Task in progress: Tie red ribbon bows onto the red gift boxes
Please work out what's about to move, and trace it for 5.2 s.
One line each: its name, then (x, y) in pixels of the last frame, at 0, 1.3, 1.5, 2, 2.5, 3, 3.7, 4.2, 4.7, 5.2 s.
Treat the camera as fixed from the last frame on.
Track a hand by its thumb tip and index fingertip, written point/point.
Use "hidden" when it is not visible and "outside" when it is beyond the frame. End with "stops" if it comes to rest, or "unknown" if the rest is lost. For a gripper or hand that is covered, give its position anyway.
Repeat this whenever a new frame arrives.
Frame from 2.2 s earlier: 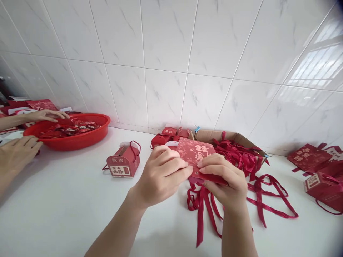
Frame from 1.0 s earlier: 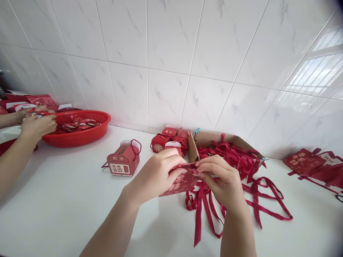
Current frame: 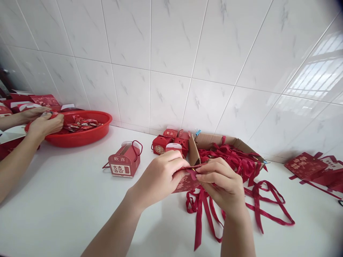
red floral gift pouch box with gold characters: (186, 180) (191, 177) (189, 178) (183, 176) (178, 191) (183, 186) (186, 186) (185, 180) (194, 182) (195, 182)
short red ribbon loop: (192, 174) (191, 160) (190, 158) (178, 156) (177, 164) (182, 174) (186, 176) (189, 185) (188, 190) (188, 191)
left hand: (182, 168)/(190, 170) (192, 168)/(192, 157) (191, 165)/(190, 149) (174, 157)/(171, 160) (169, 155)/(179, 154) (175, 166)/(190, 163) (180, 172)/(192, 168) (180, 177)/(195, 174) (181, 178)/(193, 170) (181, 177)/(193, 169)
right hand: (201, 177)/(197, 183) (195, 163)/(200, 163) (192, 161)/(198, 162) (194, 163)/(199, 162) (188, 182)/(197, 181) (196, 182)/(200, 187) (198, 179)/(199, 185) (202, 179)/(205, 189) (196, 183)/(192, 177) (196, 185)/(196, 182)

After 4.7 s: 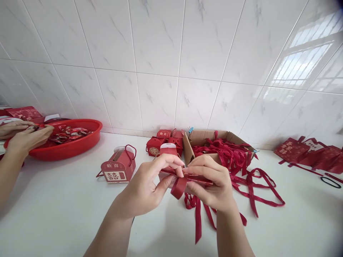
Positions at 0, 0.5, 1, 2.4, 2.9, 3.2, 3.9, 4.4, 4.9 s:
red floral gift pouch box with gold characters: (185, 178) (185, 179) (184, 181) (181, 185) (179, 185) (180, 184) (174, 199) (176, 188) (170, 199)
short red ribbon loop: (179, 187) (180, 188) (179, 189) (177, 183) (175, 175) (178, 176) (180, 166) stops
left hand: (172, 177)/(183, 168) (172, 176)/(182, 167) (172, 178)/(183, 168) (171, 175)/(182, 166) (169, 178)/(180, 163) (176, 177)/(181, 162) (180, 166)/(182, 164) (179, 160)/(178, 162) (178, 161)/(178, 163)
right hand: (187, 179)/(182, 175) (187, 182)/(186, 178) (187, 183)/(186, 180) (185, 178)/(187, 178) (183, 176)/(184, 178) (185, 174)/(188, 174) (179, 176)/(178, 177) (177, 170)/(178, 172) (175, 173)/(181, 179)

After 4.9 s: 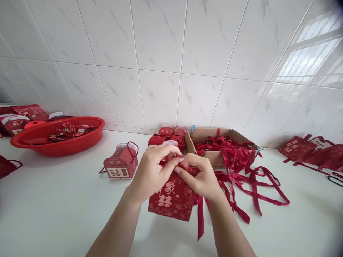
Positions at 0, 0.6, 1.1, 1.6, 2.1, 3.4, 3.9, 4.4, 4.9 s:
red floral gift pouch box with gold characters: (173, 194) (171, 183) (175, 172) (255, 182) (300, 209) (302, 190) (302, 190) hidden hidden
short red ribbon loop: (181, 161) (180, 160) (192, 153) (268, 163) (311, 188) (315, 170) (315, 170) hidden hidden
red arched gift box with cord handles: (120, 163) (120, 163) (120, 163) (120, 163) (120, 163) (123, 166) (173, 173) (188, 190) (189, 197)
left hand: (180, 157)/(180, 159) (175, 158)/(181, 161) (168, 147)/(160, 135) (157, 146)/(146, 131) (142, 181)/(128, 164) (135, 172)/(103, 169) (170, 195)/(159, 170) (177, 181)/(171, 162) (173, 182)/(182, 178)
right hand: (178, 169)/(183, 175) (178, 167)/(175, 165) (188, 155)/(190, 159) (262, 167)/(266, 168) (297, 214)/(312, 222) (249, 233)/(250, 215) (224, 193)/(220, 184) (207, 193)/(207, 169) (203, 198)/(198, 180)

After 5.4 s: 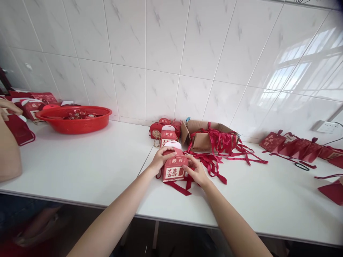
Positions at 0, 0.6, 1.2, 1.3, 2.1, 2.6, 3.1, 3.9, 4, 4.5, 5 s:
long red satin ribbon: hidden (199, 166) (200, 167) (199, 167) (200, 164) (197, 161) (198, 160) (197, 188) stops
left hand: (175, 153)/(175, 151) (170, 153)/(173, 154) (168, 154)/(173, 156) (169, 155)/(174, 156) (166, 151)/(171, 150) (166, 151)/(171, 150) (166, 151)/(171, 150) (167, 152)/(172, 150) (167, 152)/(173, 150) (168, 152)/(174, 150) (171, 153)/(176, 152)
right hand: (183, 166)/(182, 157) (198, 156)/(196, 157) (196, 161)/(199, 164) (198, 157)/(201, 161) (200, 159)/(203, 166) (195, 161)/(196, 163) (197, 153)/(198, 155) (194, 156)/(198, 164) (194, 157)/(198, 164) (195, 156)/(197, 164) (192, 158)/(193, 161)

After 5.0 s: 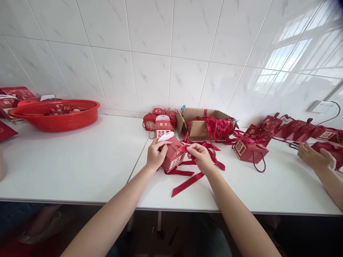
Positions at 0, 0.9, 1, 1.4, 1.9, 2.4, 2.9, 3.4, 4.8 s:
red arched gift box with cord handles: (173, 155) (176, 156) (176, 156) (177, 158) (177, 159) (177, 158) (180, 163) (185, 169) (186, 169)
long red satin ribbon: (195, 177) (194, 177) (194, 177) (193, 177) (198, 175) (202, 169) (202, 169) (202, 182) (203, 186)
left hand: (165, 145)/(171, 144) (169, 147)/(176, 146) (170, 148)/(176, 147) (171, 149)/(177, 148) (170, 148)/(176, 147) (169, 148)/(175, 147) (175, 152)/(181, 151) (179, 155)/(185, 154) (179, 157)/(187, 157)
right hand: (188, 149)/(189, 152) (190, 153)/(192, 156) (190, 154)/(193, 157) (191, 155)/(193, 157) (206, 143)/(206, 142) (224, 140)/(225, 139) (213, 141)/(216, 140) (197, 145)/(192, 148) (191, 151)/(196, 144)

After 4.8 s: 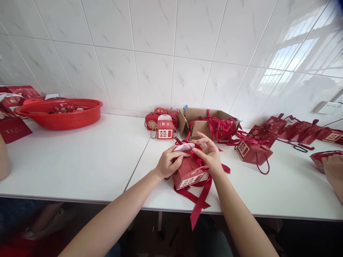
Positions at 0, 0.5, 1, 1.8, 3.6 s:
red arched gift box with cord handles: (189, 169) (190, 170) (191, 171) (192, 175) (182, 158)
long red satin ribbon: (206, 186) (207, 188) (208, 188) (211, 193) (206, 203)
left hand: (182, 156)/(189, 157) (183, 156)/(190, 157) (185, 158)/(191, 158) (186, 162)/(193, 162) (161, 143)/(160, 137)
right hand: (194, 151)/(199, 144) (194, 150)/(198, 144) (194, 148)/(195, 142) (193, 150)/(191, 147) outside

